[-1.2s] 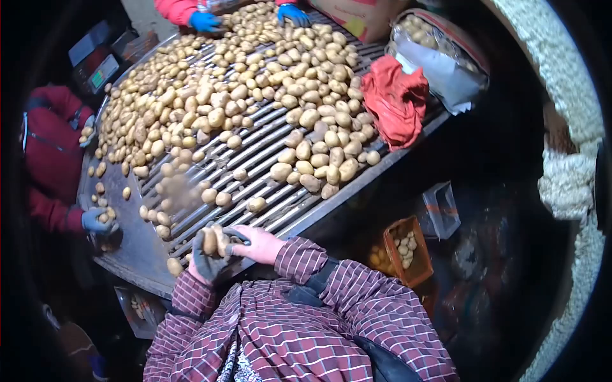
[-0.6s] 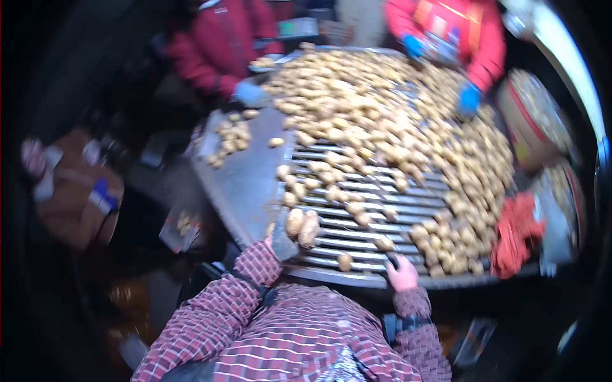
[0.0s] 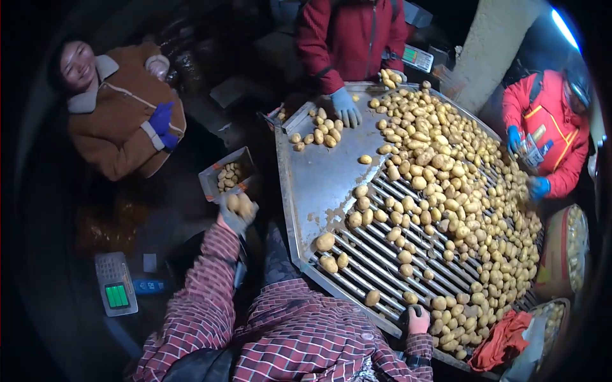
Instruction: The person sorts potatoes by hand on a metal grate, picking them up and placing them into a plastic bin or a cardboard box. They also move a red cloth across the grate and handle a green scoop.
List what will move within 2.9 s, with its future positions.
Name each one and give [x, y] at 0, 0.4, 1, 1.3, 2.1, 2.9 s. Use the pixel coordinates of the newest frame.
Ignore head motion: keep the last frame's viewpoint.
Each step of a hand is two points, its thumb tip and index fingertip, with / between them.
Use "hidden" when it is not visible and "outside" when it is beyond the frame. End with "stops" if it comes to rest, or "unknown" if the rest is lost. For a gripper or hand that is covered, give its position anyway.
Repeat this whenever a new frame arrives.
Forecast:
red cloth: [501, 341] [501, 341] [501, 341] [507, 335] [480, 280] [467, 304]
pile of large potatoes: [459, 320] [459, 320] [464, 314] [457, 316] [431, 283] [374, 264]
left hand: [224, 195]/[240, 193] [288, 196]/[281, 184] [298, 214]/[296, 196] [285, 208]/[275, 192] [286, 214]/[274, 204] [311, 218]/[302, 198]
right hand: [411, 309]/[411, 308] [436, 321]/[440, 317] [463, 307]/[478, 300] [507, 332]/[524, 333] [468, 275]/[477, 266] [491, 323]/[502, 316]

